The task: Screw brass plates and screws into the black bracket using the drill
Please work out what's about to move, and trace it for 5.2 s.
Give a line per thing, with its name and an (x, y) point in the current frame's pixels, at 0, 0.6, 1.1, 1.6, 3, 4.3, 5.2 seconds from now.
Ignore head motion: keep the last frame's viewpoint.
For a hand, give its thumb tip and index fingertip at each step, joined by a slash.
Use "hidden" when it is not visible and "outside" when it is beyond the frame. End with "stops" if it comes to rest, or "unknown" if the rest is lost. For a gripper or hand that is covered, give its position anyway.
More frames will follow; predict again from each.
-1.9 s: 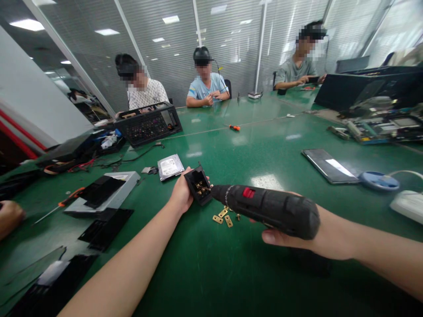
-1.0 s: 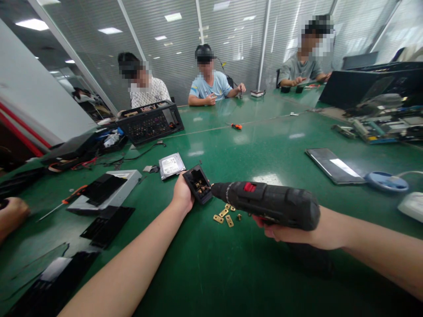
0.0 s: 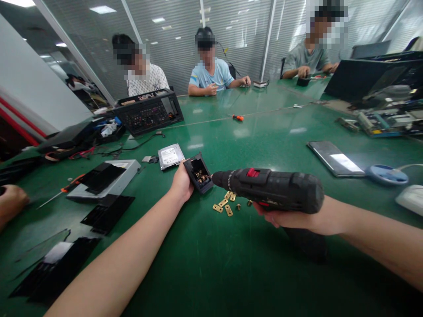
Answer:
black cordless drill: (273, 189) (270, 194) (269, 199) (269, 198) (269, 200) (269, 203) (267, 205)
right hand: (269, 220)/(253, 208) (267, 222)/(258, 215) (264, 228)/(254, 211) (259, 232)/(249, 209) (263, 226)/(252, 210) (266, 229)/(238, 185) (266, 232)/(236, 185)

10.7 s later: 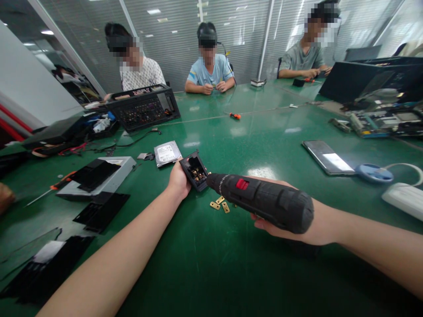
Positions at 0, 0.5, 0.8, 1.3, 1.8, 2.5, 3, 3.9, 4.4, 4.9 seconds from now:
right hand: (261, 224)/(237, 183) (260, 224)/(238, 183) (261, 225)/(238, 184) (259, 226)/(236, 182) (260, 226)/(235, 183) (259, 228)/(233, 186) (259, 232)/(234, 196) (259, 226)/(231, 186) (258, 226)/(236, 193) (258, 232)/(234, 195)

